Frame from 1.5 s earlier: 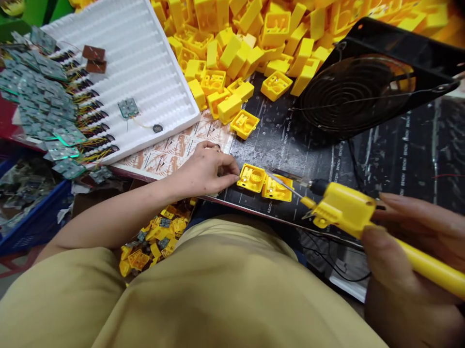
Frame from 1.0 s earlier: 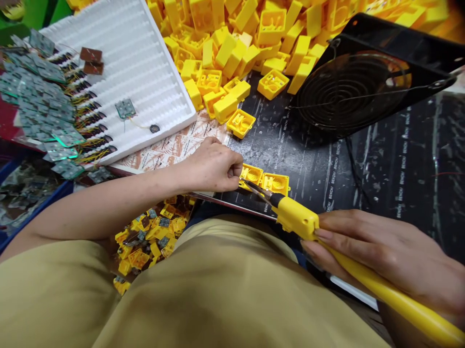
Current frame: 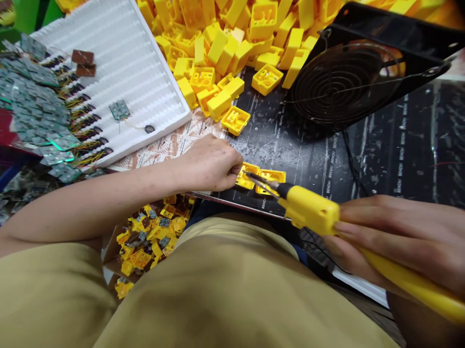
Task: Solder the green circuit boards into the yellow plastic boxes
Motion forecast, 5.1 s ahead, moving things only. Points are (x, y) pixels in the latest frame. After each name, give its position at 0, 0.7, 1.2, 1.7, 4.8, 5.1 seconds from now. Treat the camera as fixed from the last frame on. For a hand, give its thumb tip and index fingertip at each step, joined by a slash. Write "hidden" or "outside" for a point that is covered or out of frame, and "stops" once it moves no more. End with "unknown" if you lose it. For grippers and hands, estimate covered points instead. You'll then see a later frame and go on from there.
yellow soldering gun: (315, 214) (323, 213) (314, 210) (304, 208) (391, 211) (334, 209)
yellow plastic box: (248, 175) (246, 175) (240, 172) (241, 173) (228, 166) hidden
green circuit board with wires: (120, 110) (120, 110) (120, 110) (120, 110) (204, 160) (226, 173)
left hand: (229, 173)/(227, 177) (229, 168)/(227, 172) (224, 172)/(223, 174) (228, 165)/(227, 167) (243, 155)/(236, 156) (237, 159)/(237, 162)

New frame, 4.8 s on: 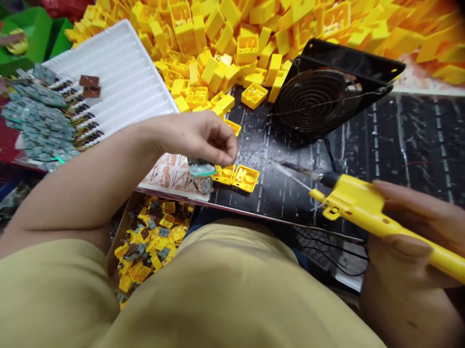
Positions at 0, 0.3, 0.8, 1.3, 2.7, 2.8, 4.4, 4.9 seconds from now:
yellow soldering gun: (363, 207) (318, 208) (291, 208) hidden (281, 157) (285, 159) hidden (310, 208)
green circuit board with wires: (201, 168) (223, 180) (224, 184) (223, 183) hidden hidden hidden hidden
left hand: (236, 163)/(230, 164) (232, 167)/(233, 170) (232, 167)/(232, 169) (231, 167)/(232, 170) (225, 167)/(224, 166) (230, 162)/(228, 162) (241, 165)/(235, 168) (244, 164)/(236, 167)
right hand: (372, 224)/(385, 187) (314, 214)/(333, 194) (289, 218)/(300, 225) unknown

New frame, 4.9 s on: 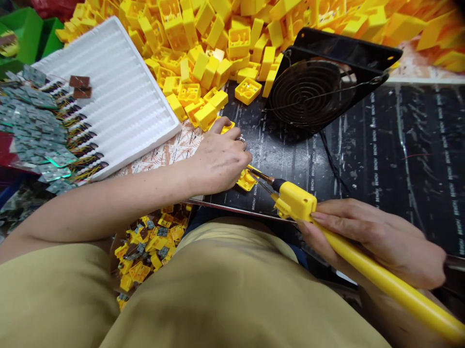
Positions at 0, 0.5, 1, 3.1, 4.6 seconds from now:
yellow soldering gun: (302, 206) (313, 207) (317, 205) (337, 188) (307, 212)
left hand: (237, 162)/(230, 166) (237, 163)/(230, 166) (238, 163)/(230, 166) (237, 160)/(227, 164) (239, 172)/(232, 175)
right hand: (307, 217)/(309, 226) (316, 221)/(314, 223) (319, 215)/(324, 223) (306, 217)/(324, 180) (311, 227)/(321, 226)

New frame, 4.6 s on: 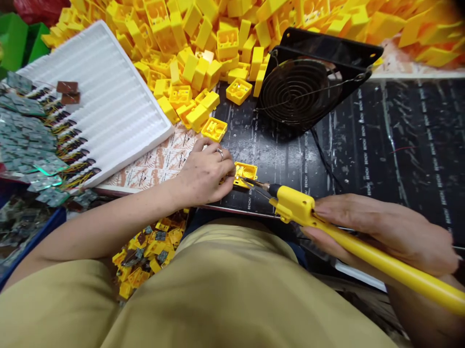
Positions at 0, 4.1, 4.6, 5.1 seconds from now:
yellow plastic box: (197, 116) (197, 116) (211, 145) (227, 177)
left hand: (233, 173)/(227, 176) (232, 190)/(247, 168) (206, 167)/(212, 143) (228, 189)/(239, 169)

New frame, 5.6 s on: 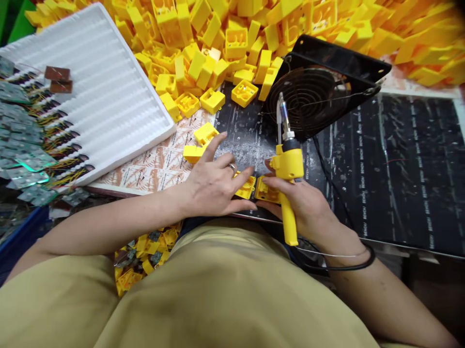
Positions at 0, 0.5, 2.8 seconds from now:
yellow soldering gun: (288, 172) (269, 176) hidden
yellow plastic box: (267, 189) (247, 185) hidden
yellow plastic box: (193, 153) (214, 175) (223, 181)
left hand: (247, 197)/(245, 162) (209, 179)/(222, 167) (28, 25)/(48, 9)
right hand: (266, 202)/(267, 181) (248, 196)/(242, 184) unknown

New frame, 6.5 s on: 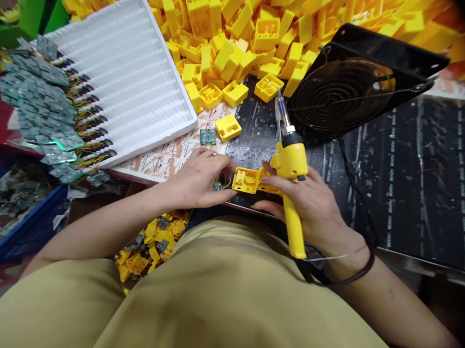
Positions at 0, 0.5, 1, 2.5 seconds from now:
yellow soldering gun: (291, 169) (299, 189) (308, 214) (347, 178)
green circuit board with wires: (219, 184) (213, 173) (219, 173) (207, 178)
left hand: (233, 188)/(231, 181) (226, 173)/(226, 177) (229, 172)/(226, 175) (190, 143)/(202, 138)

